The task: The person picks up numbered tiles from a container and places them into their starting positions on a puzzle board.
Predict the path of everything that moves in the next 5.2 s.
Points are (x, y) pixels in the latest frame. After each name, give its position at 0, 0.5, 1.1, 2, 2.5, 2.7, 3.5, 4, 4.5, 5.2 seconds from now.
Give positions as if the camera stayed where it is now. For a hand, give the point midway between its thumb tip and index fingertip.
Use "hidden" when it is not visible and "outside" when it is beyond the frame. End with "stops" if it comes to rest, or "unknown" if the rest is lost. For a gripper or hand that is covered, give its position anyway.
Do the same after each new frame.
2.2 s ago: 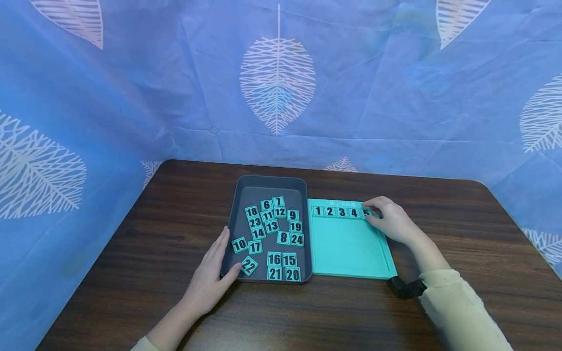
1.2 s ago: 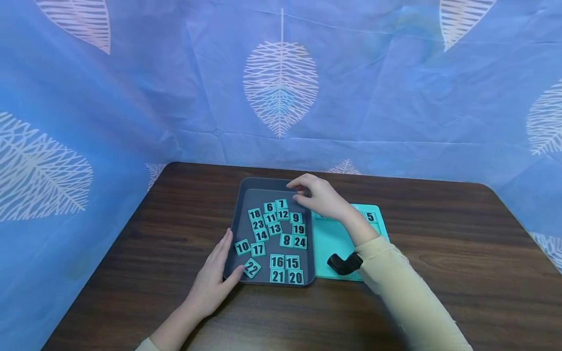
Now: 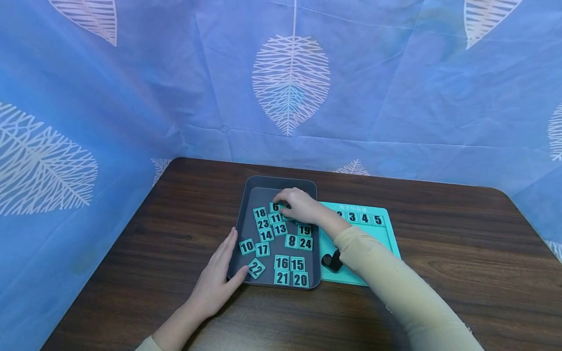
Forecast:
teal number 6 tile: (276, 208) (276, 208) (276, 206) (331, 213) (334, 226) (333, 226) (329, 225) stops
right hand: (282, 207) (281, 209) (281, 207) (337, 214) (341, 227) (340, 227) (336, 228) (336, 227) (326, 209) (295, 201)

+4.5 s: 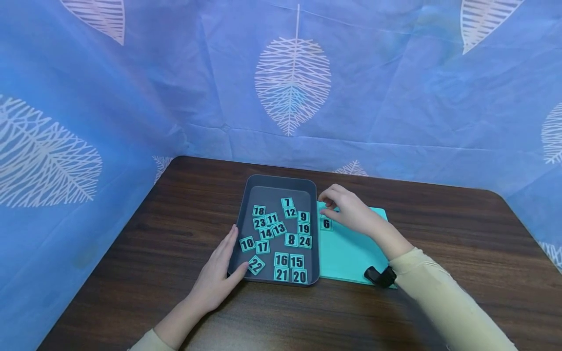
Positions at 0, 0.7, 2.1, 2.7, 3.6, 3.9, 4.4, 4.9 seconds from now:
teal number 7 tile: (287, 203) (286, 203) (285, 202) (290, 195) (348, 223) (345, 224) stops
right hand: (326, 208) (295, 200) (288, 202) (295, 196) (351, 222) (349, 224) (348, 224) (344, 222)

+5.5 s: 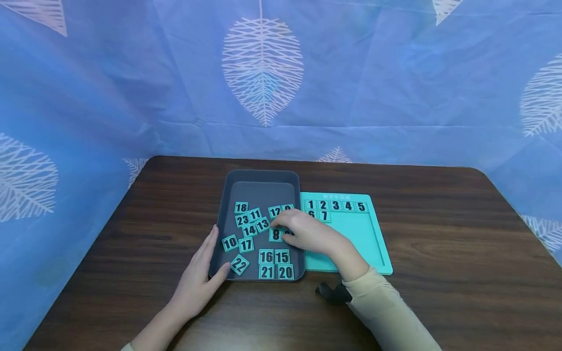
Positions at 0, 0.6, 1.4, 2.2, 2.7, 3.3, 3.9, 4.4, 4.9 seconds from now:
teal number 8 tile: (276, 235) (275, 240) (274, 235) (341, 214) (339, 217) (339, 218) (338, 216) hidden hidden
right hand: (281, 233) (280, 237) (278, 236) (346, 213) (345, 220) (347, 221) (348, 219) (308, 204) (290, 204)

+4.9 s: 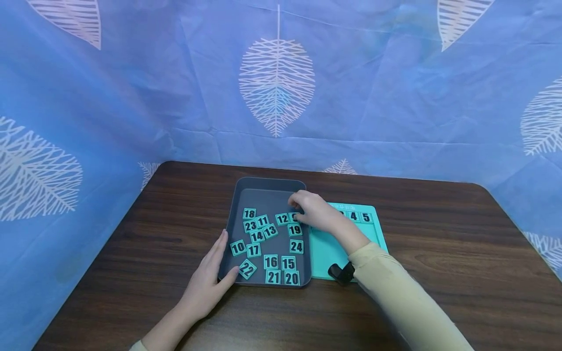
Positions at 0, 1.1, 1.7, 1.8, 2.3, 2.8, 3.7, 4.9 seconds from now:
teal number 9 tile: (294, 217) (293, 216) (326, 210) (339, 211) (362, 225) (364, 225) (358, 226) (355, 226)
right hand: (298, 211) (293, 218) (328, 211) (340, 212) (364, 224) (367, 226) (361, 226) (358, 226)

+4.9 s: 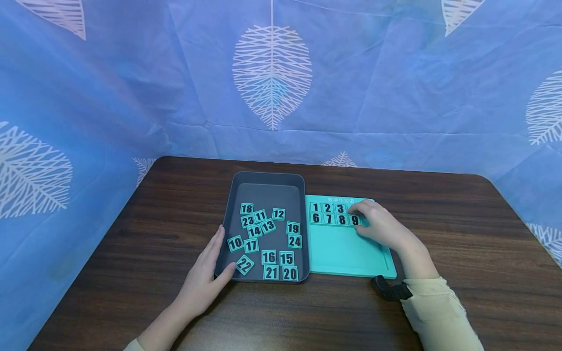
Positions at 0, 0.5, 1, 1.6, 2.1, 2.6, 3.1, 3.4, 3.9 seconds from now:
teal number 10 tile: (235, 243) (235, 243) (235, 243) (235, 243) (235, 244) (236, 240) (272, 217) (320, 207) (371, 212)
right hand: (358, 221) (357, 222) (316, 218) (241, 234) (238, 243) (239, 240) (276, 218) (323, 210) (374, 213)

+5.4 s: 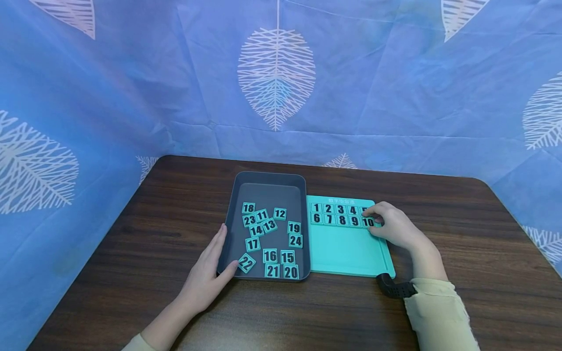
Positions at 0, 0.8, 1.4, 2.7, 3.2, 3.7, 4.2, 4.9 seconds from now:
right hand: (372, 222) (372, 223) (363, 210) (270, 212) (266, 214) (266, 221) (264, 223) (275, 211)

